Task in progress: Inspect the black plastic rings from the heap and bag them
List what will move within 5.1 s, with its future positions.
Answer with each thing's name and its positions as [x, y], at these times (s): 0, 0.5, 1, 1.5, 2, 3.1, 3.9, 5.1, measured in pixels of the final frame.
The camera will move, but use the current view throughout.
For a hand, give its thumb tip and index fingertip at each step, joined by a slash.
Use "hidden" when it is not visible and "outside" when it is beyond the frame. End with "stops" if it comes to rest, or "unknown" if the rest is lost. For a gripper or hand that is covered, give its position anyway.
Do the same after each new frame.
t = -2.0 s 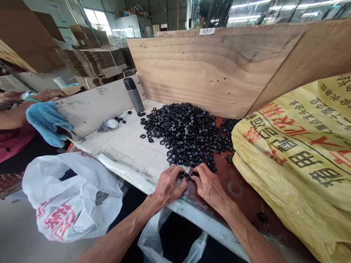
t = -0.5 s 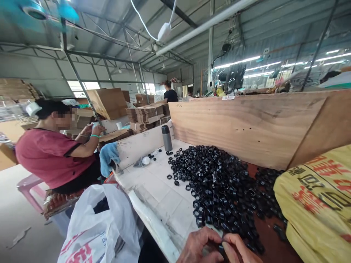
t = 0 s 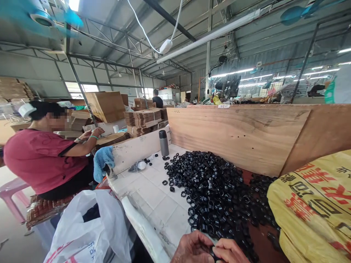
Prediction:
black plastic ring: [213, 252] outside [214, 248] [214, 252] [215, 250] [216, 260] [211, 262] [222, 258]
left hand: [213, 261]/[211, 247] outside/[217, 257] [216, 257]/[214, 246] [216, 261]/[216, 249] [215, 258]/[213, 249] outside/[213, 253] outside/[205, 257] outside/[222, 254]

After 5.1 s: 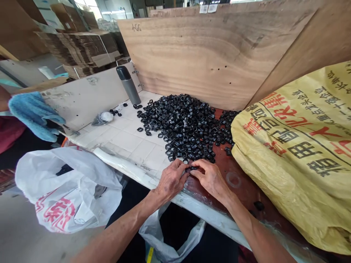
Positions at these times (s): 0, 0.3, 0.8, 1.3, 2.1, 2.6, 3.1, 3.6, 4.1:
black plastic ring: [190, 169] [186, 167] [186, 168] [186, 167] [184, 166] [184, 170] [185, 171] [184, 170] [182, 173]
left hand: [186, 172]/[190, 167] [186, 172]/[186, 165] [186, 172]/[186, 165] [185, 172]/[186, 166] [184, 170]/[185, 164] [187, 175]/[185, 169] [185, 174]/[186, 169] [183, 176]/[184, 171] [182, 177]/[182, 172]

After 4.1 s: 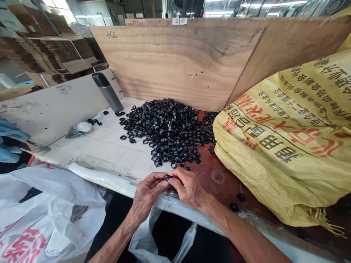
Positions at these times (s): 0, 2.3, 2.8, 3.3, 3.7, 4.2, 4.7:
black plastic ring: [167, 178] hidden hidden [171, 169] stops

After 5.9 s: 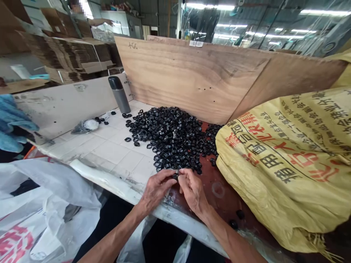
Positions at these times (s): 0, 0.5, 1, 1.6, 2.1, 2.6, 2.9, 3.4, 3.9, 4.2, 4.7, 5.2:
black plastic ring: [176, 175] [175, 186] [170, 185] [180, 212] [175, 233] hidden hidden hidden hidden hidden hidden hidden
black plastic ring: hidden hidden hidden hidden [160, 170] [160, 170] [160, 170] [165, 178] [158, 186] [163, 183] [167, 183] [167, 185]
black plastic ring: hidden hidden hidden hidden hidden hidden hidden [176, 184] [173, 194] [177, 187] [175, 183] [173, 184]
left hand: [174, 182]/[178, 174] [175, 190]/[176, 181] [172, 192]/[170, 185] [178, 218]/[178, 209] [168, 245]/[177, 234] [157, 214]/[161, 207] [160, 175]/[161, 166] [166, 184]/[166, 176] [161, 185]/[164, 177] [166, 183]/[168, 178] [167, 188]/[172, 181] [171, 190]/[170, 181]
right hand: [181, 176]/[177, 180] [180, 181]/[177, 186] [175, 189]/[174, 189] [184, 219]/[182, 211] [184, 239]/[184, 234] [204, 197]/[214, 183] [188, 170]/[192, 158] [184, 187]/[179, 185] [176, 196]/[172, 195] [176, 190]/[174, 189] [177, 187]/[173, 182] [175, 186]/[172, 182]

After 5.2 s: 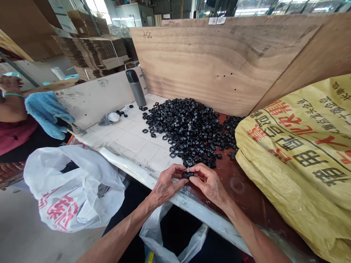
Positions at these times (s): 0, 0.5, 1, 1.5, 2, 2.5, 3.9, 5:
right hand: [192, 177]/[189, 173] [191, 178]/[189, 172] [191, 176]/[190, 171] [192, 176]/[190, 169] [193, 175]/[192, 169] [191, 177]/[189, 173] [189, 179]/[189, 179] [199, 176]/[192, 172]

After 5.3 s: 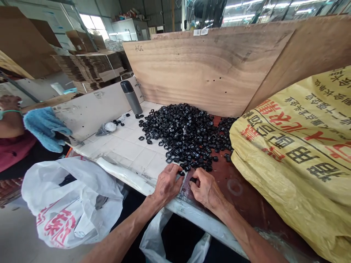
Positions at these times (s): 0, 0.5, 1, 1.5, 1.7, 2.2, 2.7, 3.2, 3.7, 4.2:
black plastic ring: [182, 173] [182, 174] [183, 175] [184, 176] [184, 176] [186, 179] [185, 177] stops
black plastic ring: [193, 180] [190, 174] [188, 175] [187, 176] [186, 175] [189, 180] [189, 178] [187, 175] stops
left hand: [180, 176]/[184, 171] [185, 179]/[182, 171] [185, 180]/[181, 179] [186, 181]/[186, 174] [186, 181]/[187, 174] [187, 183]/[188, 176] [186, 181]/[187, 174] stops
right hand: [194, 182]/[193, 181] [190, 177]/[191, 173] [188, 179]/[189, 176] [189, 178]/[187, 172] [189, 177]/[187, 177] [191, 176]/[189, 180] [192, 175]/[188, 174] [189, 177]/[186, 175] [189, 175]/[189, 179] [189, 178]/[189, 180]

